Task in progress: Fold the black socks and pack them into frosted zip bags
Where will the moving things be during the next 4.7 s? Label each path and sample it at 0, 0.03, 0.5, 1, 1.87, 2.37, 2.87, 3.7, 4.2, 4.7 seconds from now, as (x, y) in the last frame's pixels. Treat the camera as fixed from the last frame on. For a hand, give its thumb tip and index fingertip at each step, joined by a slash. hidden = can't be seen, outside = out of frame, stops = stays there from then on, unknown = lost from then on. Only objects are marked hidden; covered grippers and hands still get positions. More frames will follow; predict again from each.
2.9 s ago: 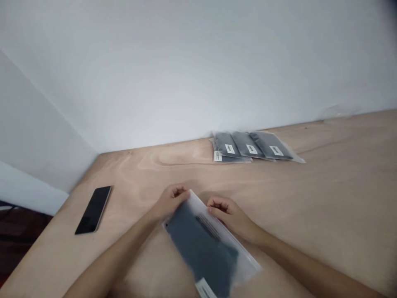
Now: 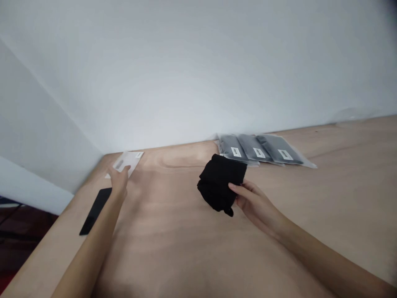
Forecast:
black fabric garment: (220, 183) (220, 183) (229, 209) (250, 254) (215, 227) (217, 226) (216, 245) (221, 247) (229, 248) (229, 248)
left hand: (137, 162)/(129, 154) (137, 162)/(129, 154) (208, 214)/(213, 190) (156, 201)/(162, 210) (163, 191)/(160, 200) (162, 213)/(166, 202) (137, 284)/(151, 280) (185, 275)/(184, 226) (186, 276)/(187, 231) (185, 263)/(187, 224)
right hand: (228, 182)/(223, 181) (227, 182)/(222, 180) (220, 200)/(215, 190) (254, 219)/(246, 218) (219, 188)/(222, 194) (240, 217)/(240, 218) unknown

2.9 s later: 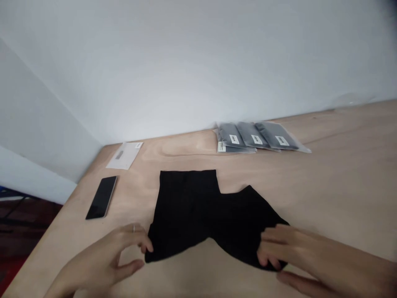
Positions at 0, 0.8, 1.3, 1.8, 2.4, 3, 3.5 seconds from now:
black fabric garment: (211, 215) (216, 219) (224, 219) stops
frosted zip bag: (280, 137) (280, 137) (280, 137) (275, 133) (253, 134) hidden (209, 157)
left hand: (141, 254)/(153, 250) (184, 248)/(183, 207) (185, 249)/(186, 211) (184, 238)/(186, 205) (228, 160)/(223, 136) (221, 151)/(224, 165) (174, 128)/(174, 141)

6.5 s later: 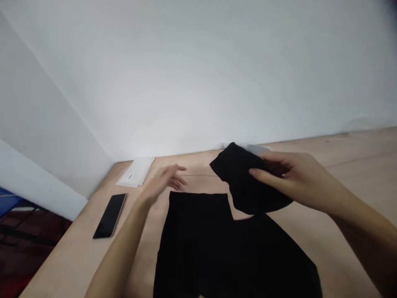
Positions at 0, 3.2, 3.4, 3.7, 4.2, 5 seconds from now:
black fabric garment: (251, 180) (241, 251) (242, 252) (236, 245) (217, 239) (240, 166)
left hand: (173, 164)/(182, 168) (176, 216)/(171, 233) (174, 210)/(175, 226) (172, 206)/(178, 214) (192, 207)/(194, 223) (218, 232)/(211, 225)

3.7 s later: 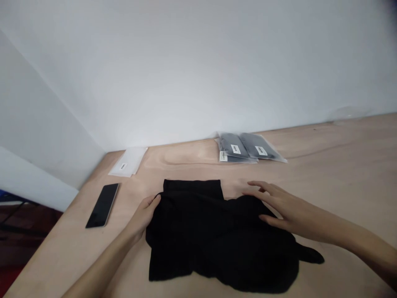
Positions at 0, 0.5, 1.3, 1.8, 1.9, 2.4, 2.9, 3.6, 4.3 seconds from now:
black fabric garment: (226, 226) (210, 221) (235, 149) (270, 218) (241, 234) (232, 235) (227, 245) (227, 248) (227, 238)
left hand: (165, 194)/(171, 201) (185, 192)/(187, 208) (211, 215)/(204, 209) (141, 172)/(147, 181) (164, 165)/(163, 169) (191, 262)/(196, 239) (141, 259)/(159, 260) (214, 199)/(210, 188) (210, 200)/(212, 184)
right hand: (258, 213)/(240, 192) (199, 223)/(184, 182) (235, 92)/(222, 88) (351, 188)/(326, 154) (329, 224)/(300, 183) (288, 238)/(273, 209) unknown

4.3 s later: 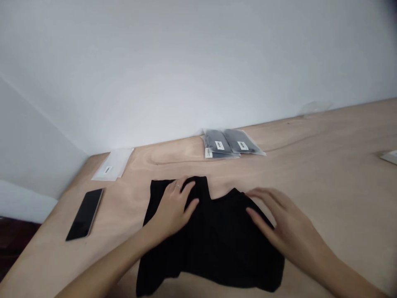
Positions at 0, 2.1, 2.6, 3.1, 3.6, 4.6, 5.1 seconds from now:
black fabric garment: (211, 236) (202, 247) stops
frosted zip bag: (242, 142) hidden (207, 236) (197, 214) (162, 178) (192, 201) (124, 149)
black fabric garment: hidden hidden hidden hidden hidden (210, 166) (264, 124)
left hand: (195, 199)/(196, 183) (164, 195)/(167, 164) (186, 174)/(177, 201) (178, 163)/(179, 183) (133, 142)/(135, 161) (183, 167)/(175, 173) (108, 142)/(108, 145)

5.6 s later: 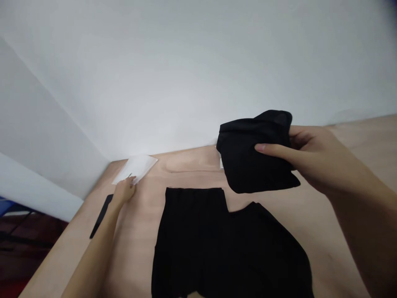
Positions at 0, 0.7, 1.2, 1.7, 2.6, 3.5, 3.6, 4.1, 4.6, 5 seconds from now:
black fabric garment: (257, 153) (196, 191) (214, 200) (222, 228) (232, 243) (236, 244) (236, 244) (229, 251) (233, 256) (231, 255)
left hand: (133, 184)/(137, 178) (184, 197)/(186, 188) (170, 206)/(164, 185) (161, 196)/(157, 175) (231, 223)/(247, 206) (182, 202)/(178, 211) (187, 206)/(184, 203) (169, 227)/(173, 231) (170, 224)/(174, 219) (171, 199)/(168, 204)
right hand: (252, 146)/(254, 148) (202, 190)/(213, 193) (246, 182)/(251, 172) (254, 231)/(255, 217) outside/(143, 239) (268, 217)/(258, 211) (275, 219)/(266, 212) (270, 228)/(269, 231) (279, 234)/(272, 221) (277, 220)/(280, 226)

